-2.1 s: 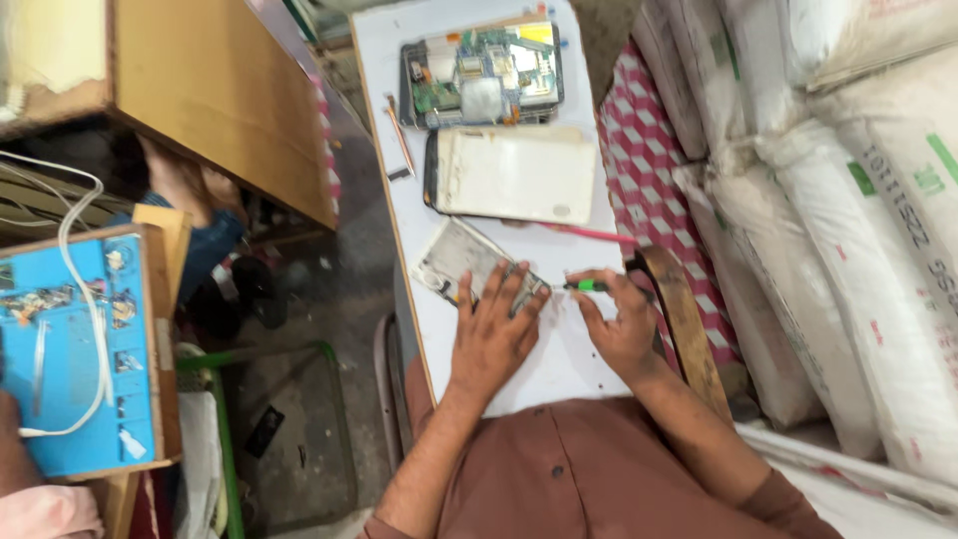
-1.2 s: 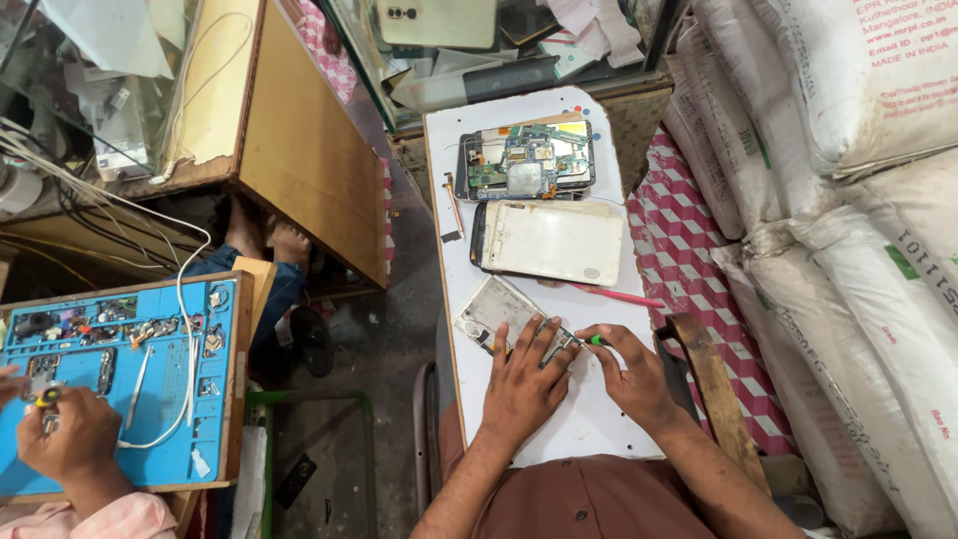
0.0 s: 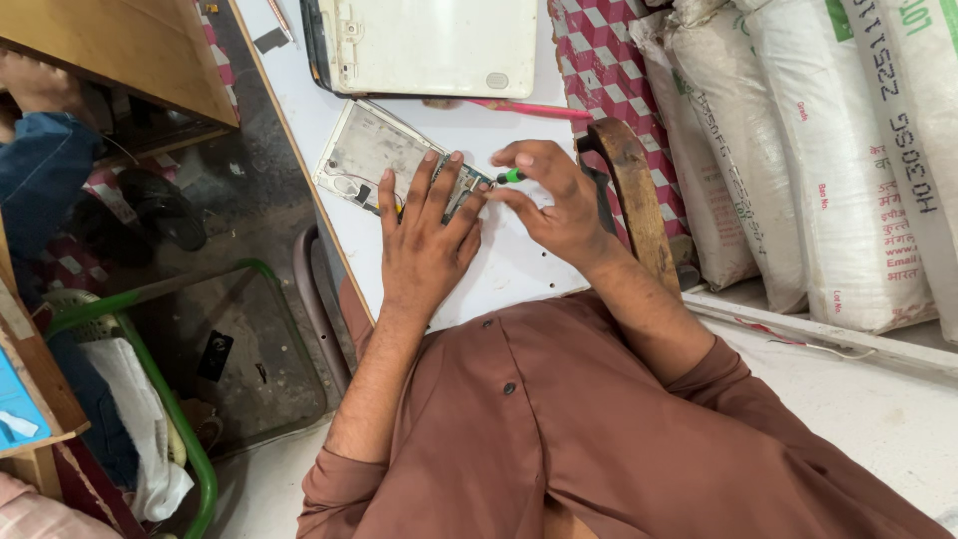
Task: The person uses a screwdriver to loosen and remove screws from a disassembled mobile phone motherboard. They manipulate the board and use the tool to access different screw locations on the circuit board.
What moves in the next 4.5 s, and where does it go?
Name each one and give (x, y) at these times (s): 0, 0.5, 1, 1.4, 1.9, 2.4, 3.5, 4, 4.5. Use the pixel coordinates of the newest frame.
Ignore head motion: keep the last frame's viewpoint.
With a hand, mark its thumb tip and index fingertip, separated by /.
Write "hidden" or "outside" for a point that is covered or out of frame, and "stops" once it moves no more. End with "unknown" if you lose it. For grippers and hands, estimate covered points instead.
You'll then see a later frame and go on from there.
green and black screwdriver: (512, 175) (528, 156) (562, 183) (555, 190) (556, 193) (539, 199) (536, 225) (537, 226) (548, 224)
right hand: (499, 190)/(522, 155) (515, 166)/(545, 121) (543, 191)/(588, 157) (536, 197)/(570, 174) (537, 196)/(570, 178) (525, 205)/(547, 200) (531, 234)/(530, 209) (530, 233)/(528, 206) (539, 227)/(537, 200)

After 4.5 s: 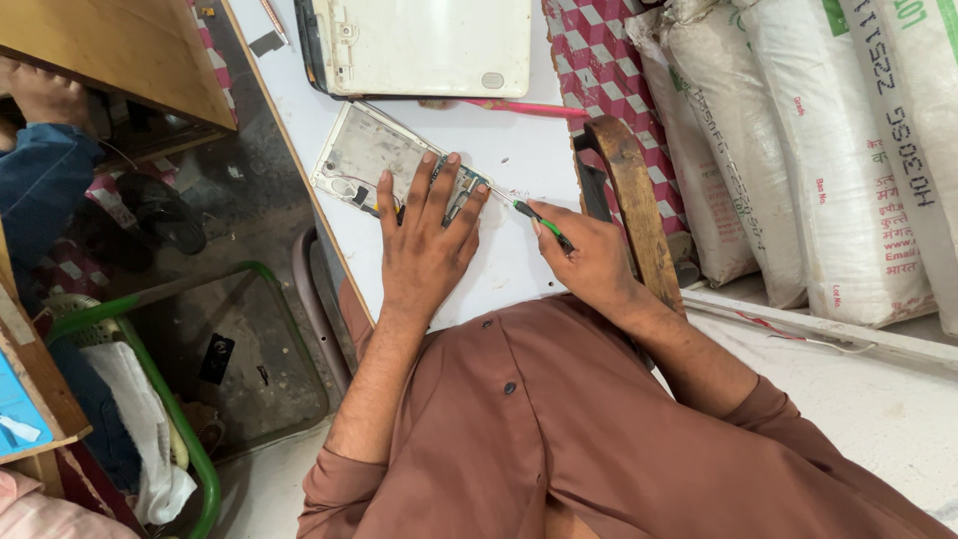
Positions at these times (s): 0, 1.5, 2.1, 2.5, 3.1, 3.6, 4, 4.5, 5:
green and black screwdriver: (545, 225) (531, 171) (528, 176) (529, 176) (529, 179) (527, 182) (521, 198) stops
left hand: (469, 221)/(479, 188) (326, 240)/(307, 228) (457, 232)/(393, 187) (467, 229)/(419, 184) (463, 229)/(418, 192) (465, 228)/(415, 195) (464, 227)/(422, 195) (471, 230)/(422, 188) (466, 223)/(422, 189)
right hand: (536, 228)/(533, 201) (510, 170)/(514, 172) (509, 178)/(509, 174) (509, 177)/(508, 173) (507, 179)/(508, 173) (509, 183)/(509, 179) (501, 200)/(497, 188) (498, 196)/(498, 190) (501, 193)/(501, 182)

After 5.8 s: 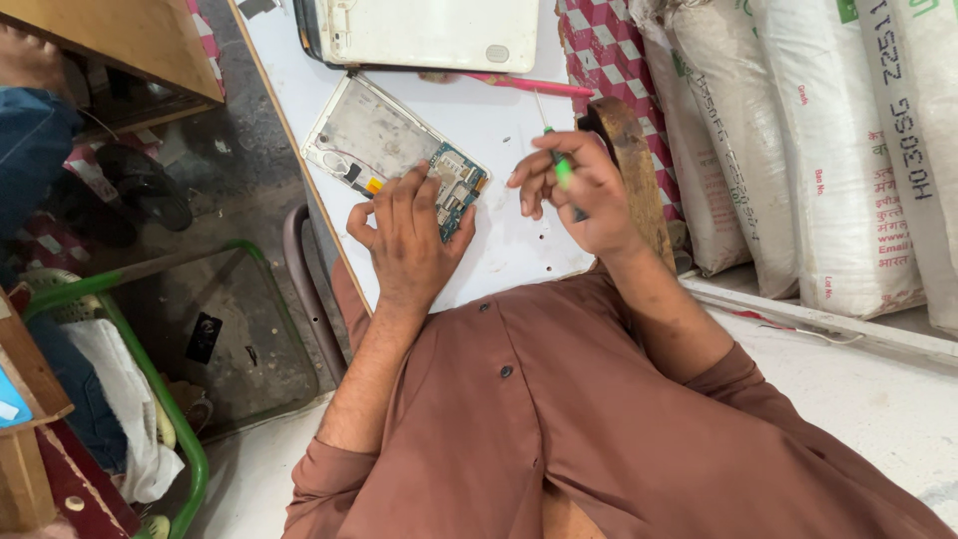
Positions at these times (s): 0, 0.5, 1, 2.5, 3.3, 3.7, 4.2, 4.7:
green and black screwdriver: (561, 169) (570, 158) (558, 153) (525, 178) (520, 178) (510, 167) stops
left hand: (469, 208)/(433, 178) (465, 207)/(453, 180) stops
right hand: (578, 179)/(541, 156) (563, 164)/(529, 152) (535, 161)/(554, 112) (494, 177)/(513, 166) (498, 181)/(505, 157) (498, 178)/(512, 145) (501, 183)/(506, 154) (491, 180)/(505, 148)

